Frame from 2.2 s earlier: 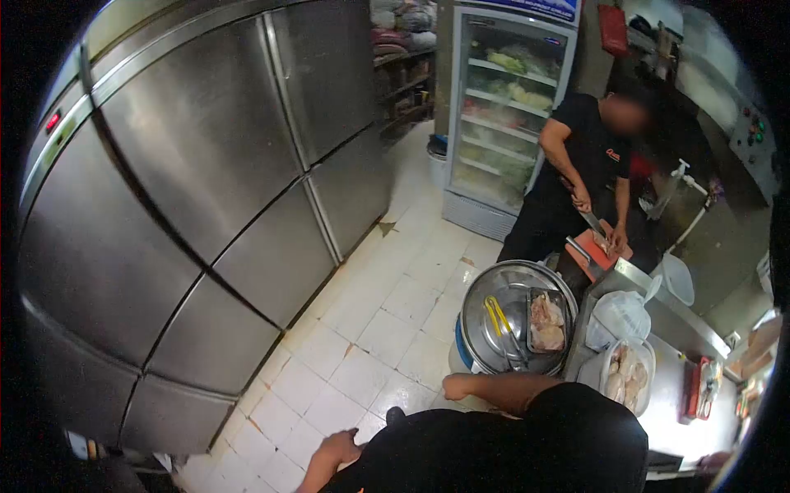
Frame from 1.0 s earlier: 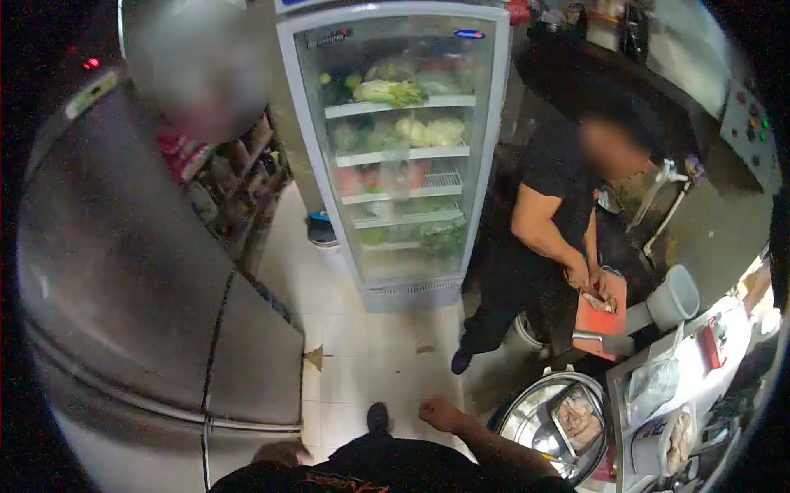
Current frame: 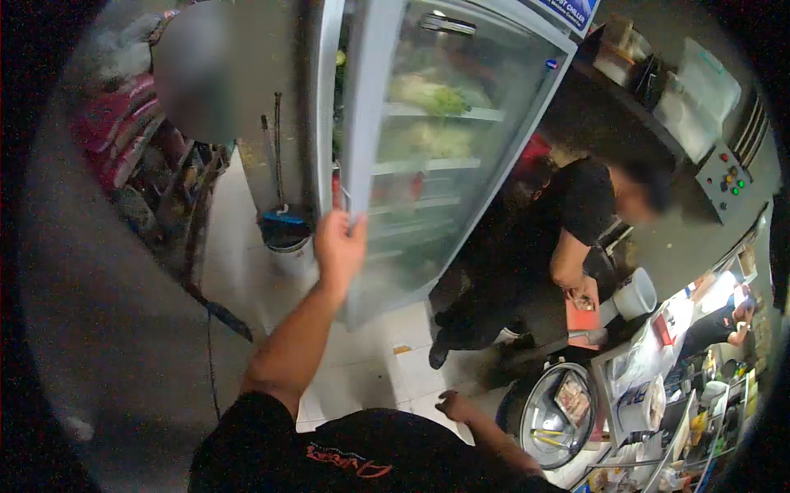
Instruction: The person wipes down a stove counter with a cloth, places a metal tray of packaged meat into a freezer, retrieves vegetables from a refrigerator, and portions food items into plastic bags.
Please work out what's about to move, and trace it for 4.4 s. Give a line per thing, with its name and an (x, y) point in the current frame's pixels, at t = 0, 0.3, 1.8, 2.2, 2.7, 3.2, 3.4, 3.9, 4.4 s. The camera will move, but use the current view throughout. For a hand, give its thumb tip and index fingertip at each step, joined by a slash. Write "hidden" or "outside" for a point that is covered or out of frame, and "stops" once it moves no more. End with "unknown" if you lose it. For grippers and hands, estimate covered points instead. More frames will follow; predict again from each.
glass refrigerator door: (432, 166) (533, 261) stops
left hand: (365, 221)/(351, 226) (351, 212)/(334, 195) (328, 152)/(314, 140) (331, 151)/(315, 140) (325, 146)/(308, 135) (328, 140)/(308, 129) (336, 143)/(315, 132) stops
right hand: (436, 407)/(441, 398) (425, 368)/(434, 358) (385, 193)/(389, 186) (357, 177)/(363, 170) (366, 172)/(372, 168) (370, 166)/(376, 165) (387, 155)/(383, 157) (386, 150)/(377, 147) (396, 159)/(387, 154)

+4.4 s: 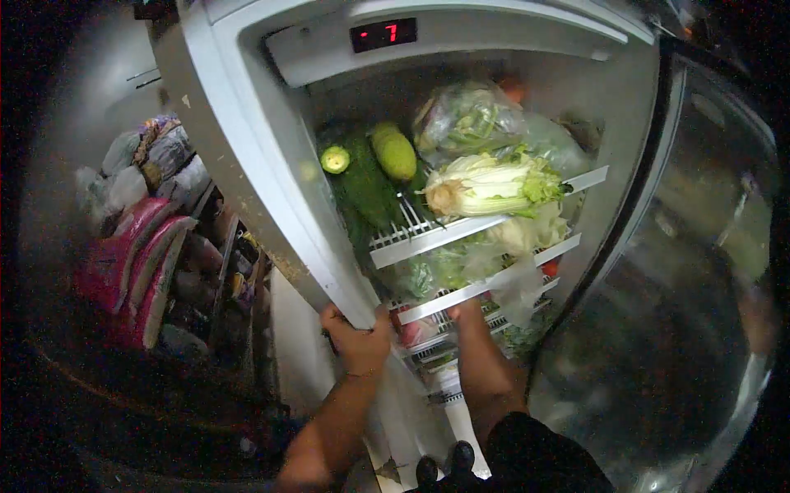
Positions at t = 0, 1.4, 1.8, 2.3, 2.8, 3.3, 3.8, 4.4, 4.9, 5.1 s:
glass refrigerator door: (660, 296) (645, 390) (608, 388) (608, 388) (608, 388) (638, 304) (482, 210) stops
left hand: (379, 308)/(340, 301) outside outside outside outside outside outside outside unknown
right hand: (469, 265)/(456, 259) outside/(578, 489) outside outside outside outside/(562, 490) outside outside unknown

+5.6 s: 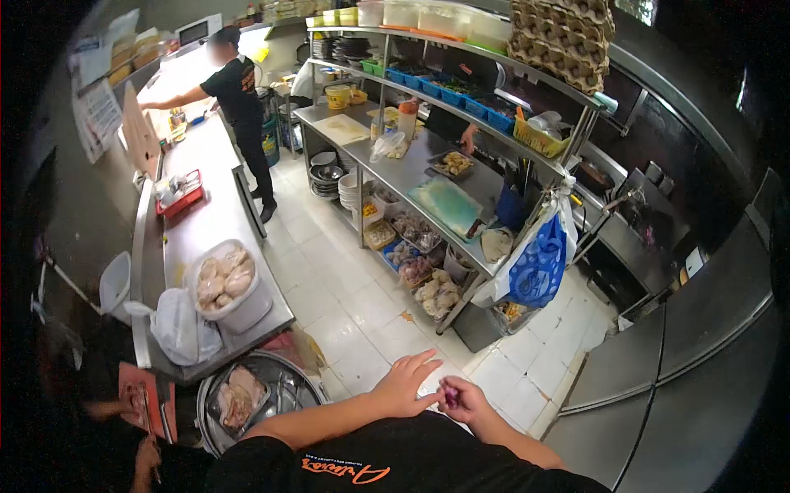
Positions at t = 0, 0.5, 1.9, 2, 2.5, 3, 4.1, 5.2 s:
small red onions: (452, 394) (451, 251) hidden hidden hidden (431, 148) hidden hidden
rectangular metal tray: (453, 165) (453, 165) (441, 154) (440, 150) (403, 129) (385, 129) (394, 102) (430, 151)
clear plastic bag of ginger: (390, 145) (390, 145) (390, 145) (391, 142) (397, 135) (383, 126) (391, 136) (400, 144)
pile of peeled ginger pieces: (456, 163) (456, 163) (440, 148) (439, 142) (400, 119) (381, 113) (388, 80) hidden
left hand: (438, 394)/(437, 362) (403, 287)/(393, 282) (386, 141)/(382, 131) (385, 142)/(383, 138) (396, 117)/(395, 121) (373, 119)/(373, 122) (395, 133)/(395, 136) (388, 132)/(389, 132)
right hand: (452, 376)/(444, 383) (450, 238)/(448, 244) (461, 175)/(468, 177) (462, 173)/(466, 174) (431, 152)/(434, 149) (408, 152)/(410, 150) (413, 111)/(418, 113) (459, 156)/(462, 158)

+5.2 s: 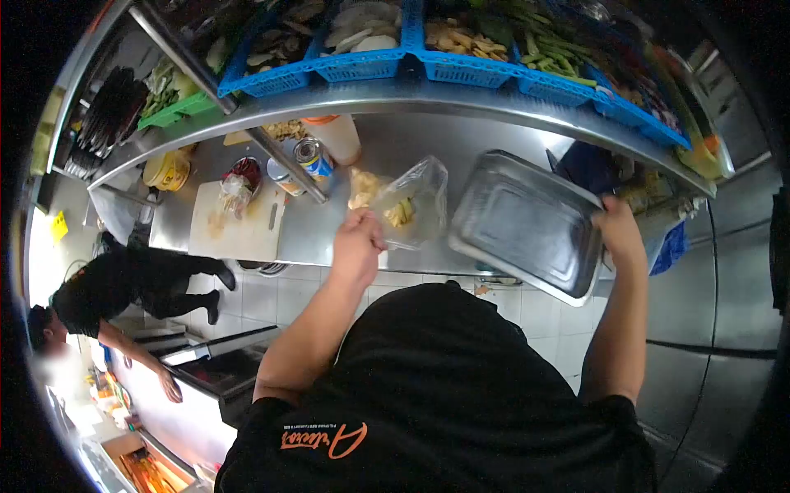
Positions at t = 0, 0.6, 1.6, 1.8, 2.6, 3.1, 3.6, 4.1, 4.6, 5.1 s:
rectangular metal tray: (528, 226) (512, 222) stops
clear plastic bag of ginger: (399, 203) (371, 206) (245, 388) (226, 424) (196, 469) (213, 475) (157, 491) (186, 483) outside outside
left hand: (374, 219)/(374, 217) (356, 216)/(357, 213) (292, 382)/(222, 354) (262, 409)/(217, 387) (202, 439)/(194, 438) (226, 474)/(226, 474) outside/(172, 491) outside outside (282, 490)/outside
right hand: (595, 218)/(590, 209) (477, 231)/(479, 179) (230, 427)/(222, 423) (209, 462)/(209, 455) outside/(205, 491) (202, 483)/(207, 492) (147, 483)/(151, 488) outside outside outside

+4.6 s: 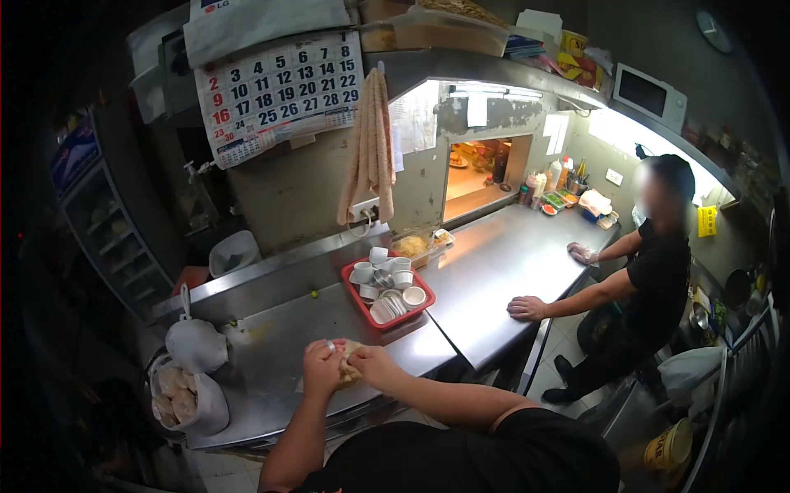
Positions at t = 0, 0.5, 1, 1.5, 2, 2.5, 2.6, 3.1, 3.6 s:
clear plastic bag of ginger: (346, 365) (330, 392) (342, 371) (341, 379) (332, 364) (335, 360) (332, 348) (361, 306) (336, 351)
left hand: (339, 352)/(342, 349) (344, 390)/(332, 373) (353, 381)/(336, 363) (324, 365)/(316, 361) (338, 375)/(317, 360) (325, 352)/(326, 358) (313, 348)/(317, 348) (305, 266)/(311, 267) (335, 335)/(334, 329)
right hand: (348, 357)/(349, 362) (326, 361)/(334, 360) (330, 360)/(334, 356) (326, 367)/(323, 366) (334, 366)/(333, 368) (314, 302)/(307, 304) (329, 290)/(320, 291) (325, 283)/(319, 283) (345, 326)/(344, 332)

